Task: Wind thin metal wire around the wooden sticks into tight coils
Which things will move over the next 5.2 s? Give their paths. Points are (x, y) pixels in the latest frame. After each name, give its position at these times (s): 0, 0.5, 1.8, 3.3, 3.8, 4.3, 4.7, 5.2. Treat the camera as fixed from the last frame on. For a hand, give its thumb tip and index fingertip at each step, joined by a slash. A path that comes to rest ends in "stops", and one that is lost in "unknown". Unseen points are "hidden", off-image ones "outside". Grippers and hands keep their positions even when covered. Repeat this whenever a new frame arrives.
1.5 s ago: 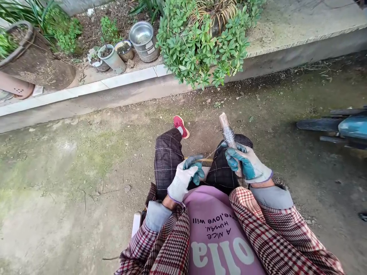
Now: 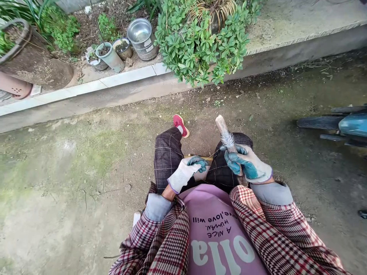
wooden stick with wire coil: (229, 142) hidden hidden (213, 150) (236, 122) (202, 177) (212, 144) (205, 170)
thin metal wire: (215, 155) (203, 163) (204, 161) (208, 155) (219, 151) (194, 157) (207, 153) (200, 164)
left hand: (205, 165)/(203, 167) (201, 161)/(200, 163) (200, 162)/(199, 163) (207, 163)/(208, 163) (203, 165)/(206, 165) (186, 148)/(187, 149) (204, 166)/(204, 165) (197, 159)/(196, 159)

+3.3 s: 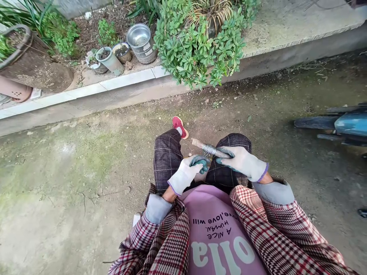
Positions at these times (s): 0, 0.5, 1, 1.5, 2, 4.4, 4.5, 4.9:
wooden stick with wire coil: (212, 150) (235, 123) (202, 177) (212, 144) (204, 171) hidden (210, 152) (219, 145)
thin metal wire: (207, 156) (218, 151) (194, 157) (206, 153) (199, 164) (204, 158) (206, 157) (211, 154)
left hand: (206, 164)/(207, 164) (203, 165)/(205, 166) (185, 149)/(186, 150) (203, 167)/(204, 165) (197, 159)/(196, 159) (202, 160)/(201, 161) (204, 161)/(205, 162) (205, 162)/(204, 164)
right hand: (219, 160)/(222, 161) (232, 140)/(228, 135) (216, 181)/(214, 180) (214, 154)/(216, 156) (217, 179)/(217, 177) unknown

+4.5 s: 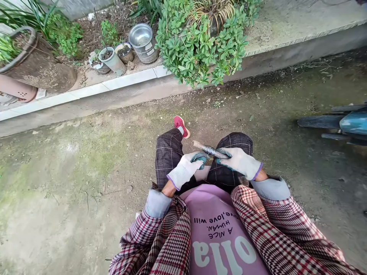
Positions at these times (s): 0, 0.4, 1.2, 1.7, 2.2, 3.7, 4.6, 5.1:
wooden stick with wire coil: (212, 151) (220, 144) (212, 152) (216, 160) hidden (213, 152) (219, 149) (218, 149)
left hand: (206, 161)/(207, 161) (206, 161)/(206, 163) (202, 162)/(204, 160) (200, 157)/(199, 159) (203, 160)/(205, 161) (203, 163)/(206, 158) (208, 164)/(208, 156) (203, 162)/(204, 153)
right hand: (218, 161)/(220, 162) (220, 157)/(223, 157) (220, 160)/(221, 161) (223, 174)/(223, 171) unknown

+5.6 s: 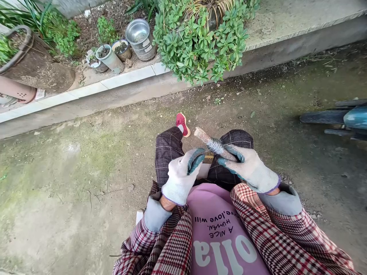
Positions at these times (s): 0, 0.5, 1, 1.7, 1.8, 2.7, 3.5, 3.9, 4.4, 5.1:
wooden stick with wire coil: (217, 147) (215, 148) (211, 145) (212, 146) (212, 146) (210, 148) stops
thin metal wire: (208, 153) (206, 153) (202, 150) (204, 153) (204, 153) (204, 149) (203, 150) (202, 150) (200, 152) (202, 157)
left hand: (198, 160)/(200, 151) (199, 156)/(200, 156) (196, 155)/(198, 155) (197, 155)/(198, 157) (197, 155)/(197, 156) (195, 156)/(198, 151) (195, 157)/(197, 150) (195, 157)/(198, 153) (196, 156)/(196, 157) (198, 161)/(198, 164)
right hand: (220, 160)/(216, 152) (220, 161)/(215, 153) (220, 156)/(214, 147) (215, 160)/(213, 160) (215, 162)/(216, 163) (213, 161)/(214, 162) (213, 161)/(213, 162) (212, 161)/(215, 163) (210, 163)/(209, 157) (212, 166)/(214, 165)

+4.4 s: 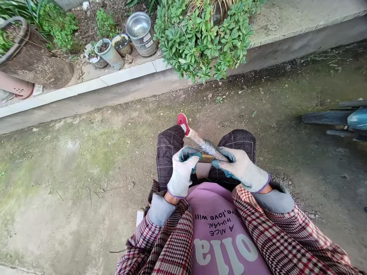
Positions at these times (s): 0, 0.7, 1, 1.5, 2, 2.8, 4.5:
wooden stick with wire coil: (209, 148) (210, 150) (209, 173) (213, 148) (210, 171) (217, 143) (210, 159)
thin metal wire: (202, 152) (204, 157) (204, 165) (207, 153) (205, 162) (210, 152) hidden
left hand: (199, 156)/(198, 157) (200, 161)/(199, 164) (202, 161)/(200, 162) (203, 158)/(207, 156) (203, 157)/(201, 159) (204, 157)/(205, 160) unknown
right hand: (213, 163)/(211, 157) (215, 166)/(216, 165) (222, 181)/(220, 180) (219, 158)/(221, 159) (221, 181)/(219, 178) (219, 157)/(223, 158) (221, 166)/(222, 167)

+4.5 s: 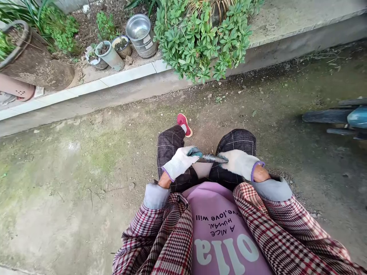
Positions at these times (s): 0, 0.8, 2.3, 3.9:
wooden stick with wire coil: (210, 158) (219, 143) (218, 145) (215, 148)
right hand: (222, 165)/(222, 166) (220, 156)/(225, 159) (219, 159)/(223, 160) (217, 162)/(221, 162)

